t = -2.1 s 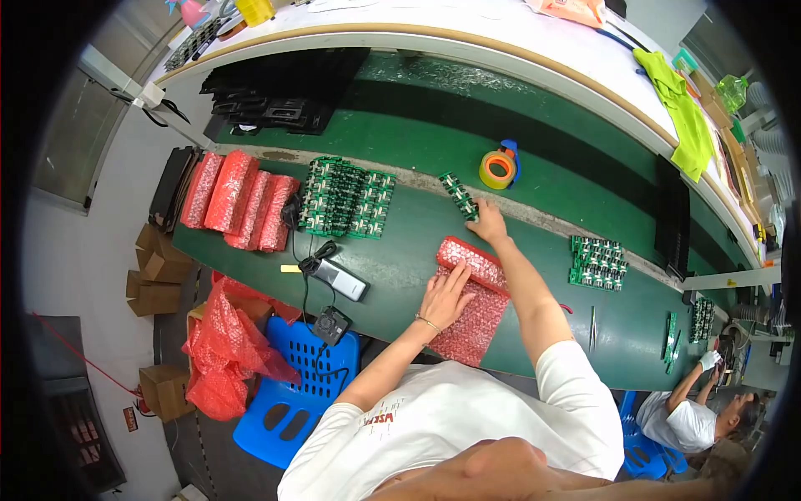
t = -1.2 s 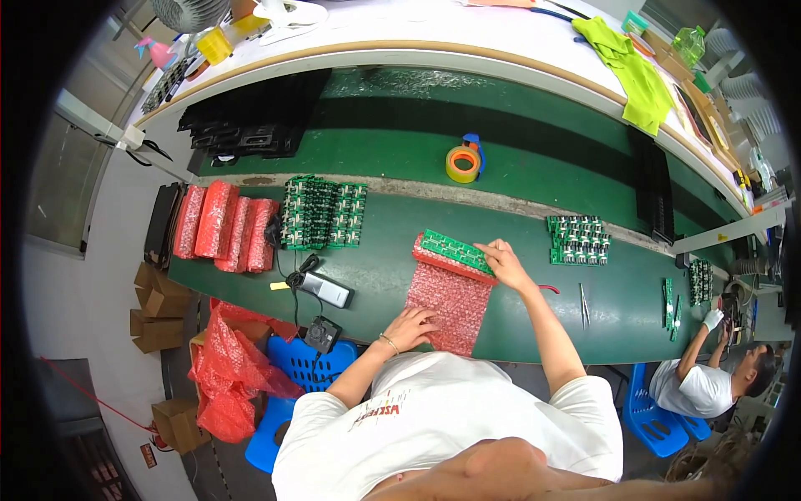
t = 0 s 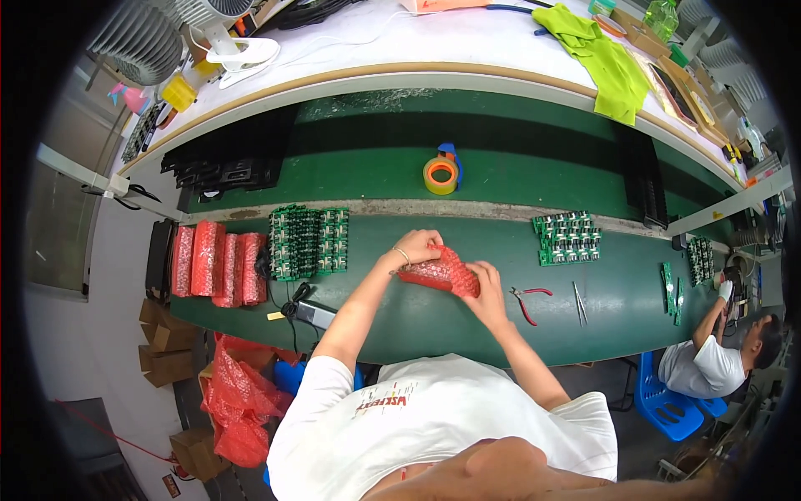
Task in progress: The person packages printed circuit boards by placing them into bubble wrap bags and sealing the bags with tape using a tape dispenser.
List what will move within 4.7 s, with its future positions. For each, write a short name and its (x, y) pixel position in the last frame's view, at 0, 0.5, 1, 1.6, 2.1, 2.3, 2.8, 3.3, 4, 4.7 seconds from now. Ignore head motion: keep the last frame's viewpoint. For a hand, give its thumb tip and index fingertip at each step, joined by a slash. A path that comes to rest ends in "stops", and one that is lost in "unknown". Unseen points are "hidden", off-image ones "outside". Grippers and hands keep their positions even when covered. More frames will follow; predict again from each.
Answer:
red bubble wrap bundle: (441, 273) (446, 272) (434, 304) (432, 304) (432, 301) (431, 302) (428, 298) (436, 299) (441, 298) (446, 304)
blue and orange tape dispenser: (442, 172) (442, 172) (442, 172) (442, 172) (442, 172) (442, 172) (442, 172) (442, 172) (460, 173) (440, 281)
left hand: (437, 255)/(436, 248) (422, 256)/(416, 259) (395, 294)/(397, 299) (412, 306)/(405, 303) (402, 310)/(394, 307) (399, 307)/(393, 305) (404, 278)/(399, 275) (428, 297)/(425, 282) (432, 290)/(423, 281) (431, 284)/(438, 266)
right hand: (463, 282)/(468, 271) (477, 262)/(478, 264) (460, 316)/(468, 316) (458, 318)/(468, 321) (456, 327)/(463, 324) (453, 322)/(460, 321) (454, 312)/(462, 314) (456, 311)/(464, 315) (468, 186)/(466, 178) (466, 269)/(441, 280)

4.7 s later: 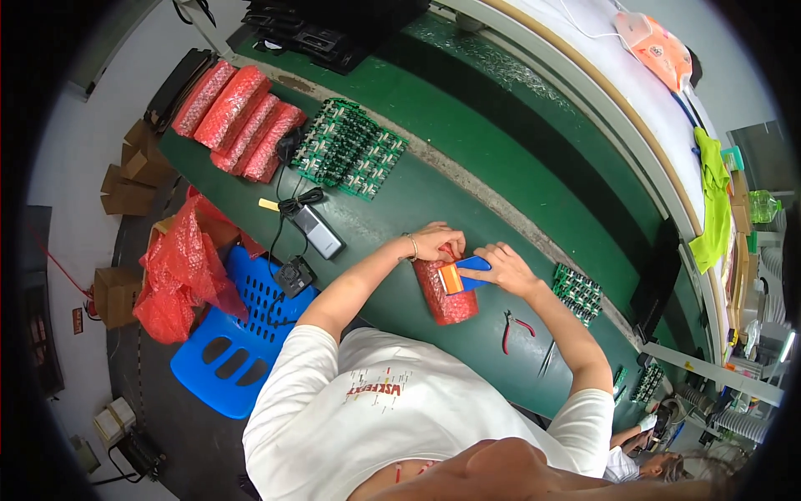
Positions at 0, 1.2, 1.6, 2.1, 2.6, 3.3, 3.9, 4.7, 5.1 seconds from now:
red bubble wrap bundle: (446, 289) (454, 280) (454, 278) (457, 272) (458, 274) (475, 300) (454, 323) (442, 282) (339, 248)
blue and orange tape dispenser: (468, 273) (493, 266) (513, 266) (546, 247) (525, 183) stops
left hand: (444, 263)/(459, 250) (445, 276)/(467, 262) (450, 278)/(469, 269) (477, 293)/(485, 270) (452, 251)/(444, 223) (430, 296)/(429, 277) (428, 333)/(453, 290) (425, 322)/(425, 279) (338, 293)/(322, 249)
right hand: (488, 272)/(461, 268) (509, 266)/(482, 262) (532, 265)/(508, 263) (518, 247)/(517, 244) (529, 190)/(534, 184) (491, 311)/(508, 304) (438, 334)/(474, 308) (432, 311)/(439, 285) (350, 273)/(357, 245)

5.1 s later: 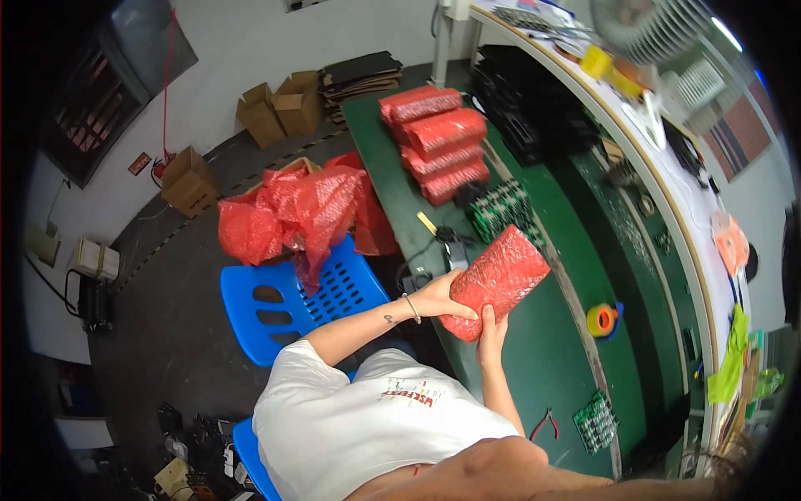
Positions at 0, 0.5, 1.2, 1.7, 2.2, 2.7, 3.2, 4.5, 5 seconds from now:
red bubble wrap bundle: (496, 283) (348, 99) (405, 92) (397, 91) (396, 88) (396, 88) (396, 88) hidden hidden
red bubble wrap sheet: (320, 210) (320, 210) (320, 210) (320, 210) (320, 210) (318, 171) (345, 175) (639, 317) (566, 350)
left hand: (469, 316)/(472, 278) (347, 131)/(330, 112) (381, 108)/(391, 92) (383, 107)/(394, 94) (340, 163)/(340, 153) (295, 153)/(292, 147) (359, 161)/(370, 147) (676, 76)/(729, 124) (441, 376)/(451, 371)
right hand: (487, 307)/(495, 292) (492, 302)/(511, 298) (496, 318)/(514, 312) (498, 318)/(516, 312) (499, 316)/(516, 310) (498, 311)/(515, 305) (386, 162)/(383, 128) (573, 385)/(577, 372) (638, 380)/(643, 383)

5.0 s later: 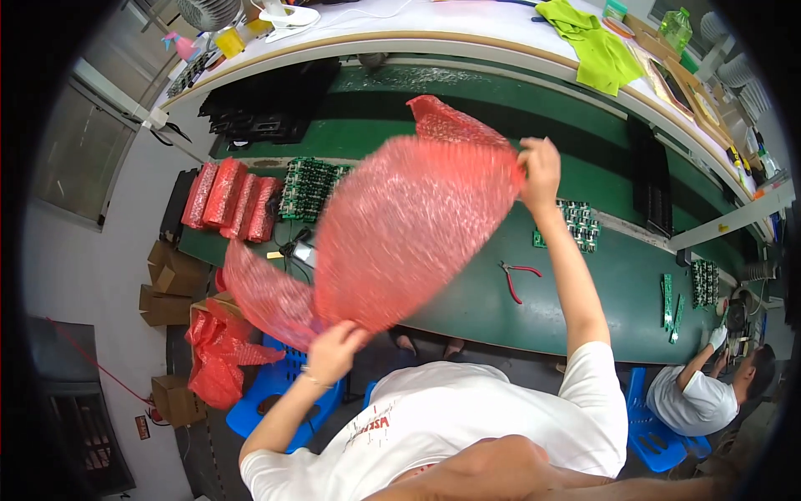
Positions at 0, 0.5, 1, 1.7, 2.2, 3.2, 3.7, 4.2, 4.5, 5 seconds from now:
red bubble wrap sheet: (407, 225) (435, 282) (459, 285) (450, 281) (446, 276) (434, 275) (452, 268) (447, 271) (450, 273) (441, 275)
red-handled cutting pliers: (516, 276) (516, 276) (516, 276) (516, 275) (452, 308) (449, 301) stops
left hand: (356, 343)/(358, 332) (416, 369)/(419, 362) (451, 333)/(455, 306) (441, 283)/(439, 270) (449, 243)/(445, 240) (441, 232)/(442, 234) (453, 230)/(450, 231) (460, 228)/(463, 228) (462, 227)/(465, 227) (440, 227)/(437, 227)
right hand: (518, 163)/(524, 161) (476, 272)/(477, 267) (466, 238)/(483, 226) (513, 287)/(525, 273) (459, 312)/(460, 303) (452, 236)/(453, 227) (477, 219)/(476, 218) (468, 239)/(464, 230) (467, 241)/(463, 230) (469, 236)/(472, 232)

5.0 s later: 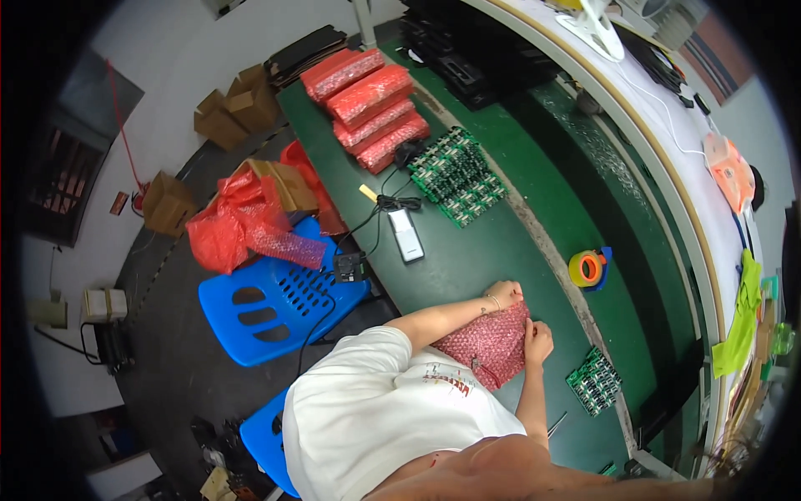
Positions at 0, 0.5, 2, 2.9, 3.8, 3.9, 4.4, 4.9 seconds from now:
stack of green circuit boards: hidden hidden (515, 228) (525, 280) (526, 291) (526, 292) (524, 293) (516, 262)
left hand: (520, 297)/(517, 294) (441, 180)/(431, 152) (511, 264)/(508, 227) (481, 244)/(478, 215) (475, 217)/(469, 201) (475, 216)/(468, 200) (490, 240)/(484, 221) (516, 274)/(506, 258)
right hand: (532, 325)/(537, 322) (543, 336)/(548, 332) (517, 245)/(531, 226) (531, 263)/(533, 255) unknown

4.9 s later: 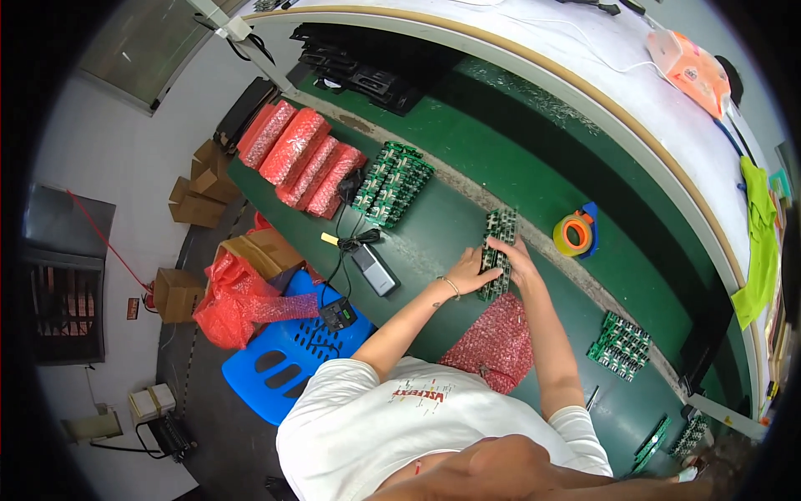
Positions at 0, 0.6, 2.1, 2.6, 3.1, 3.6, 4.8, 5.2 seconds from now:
stack of green circuit boards: (497, 253) (481, 244) (517, 250) stops
small stack of green circuit boards: hidden hidden (402, 176) (401, 174) (430, 170) (536, 245) (540, 259) (540, 259)
green circuit board strip: hidden hidden hidden hidden hidden hidden (554, 244) (525, 328)
left hand: (497, 268)/(484, 253) (487, 272)/(478, 257) (394, 196)/(398, 167) (392, 191)/(403, 166) (413, 191)/(427, 172) (519, 248)/(541, 240) (543, 248)/(543, 241) (525, 325)/(527, 319)
right hand: (494, 239)/(497, 227) (474, 241)/(481, 216) (500, 311)/(515, 285) (487, 337)/(494, 321) (494, 340)/(497, 328) (505, 348)/(508, 335) (516, 366)/(526, 353) (479, 384)/(486, 372)

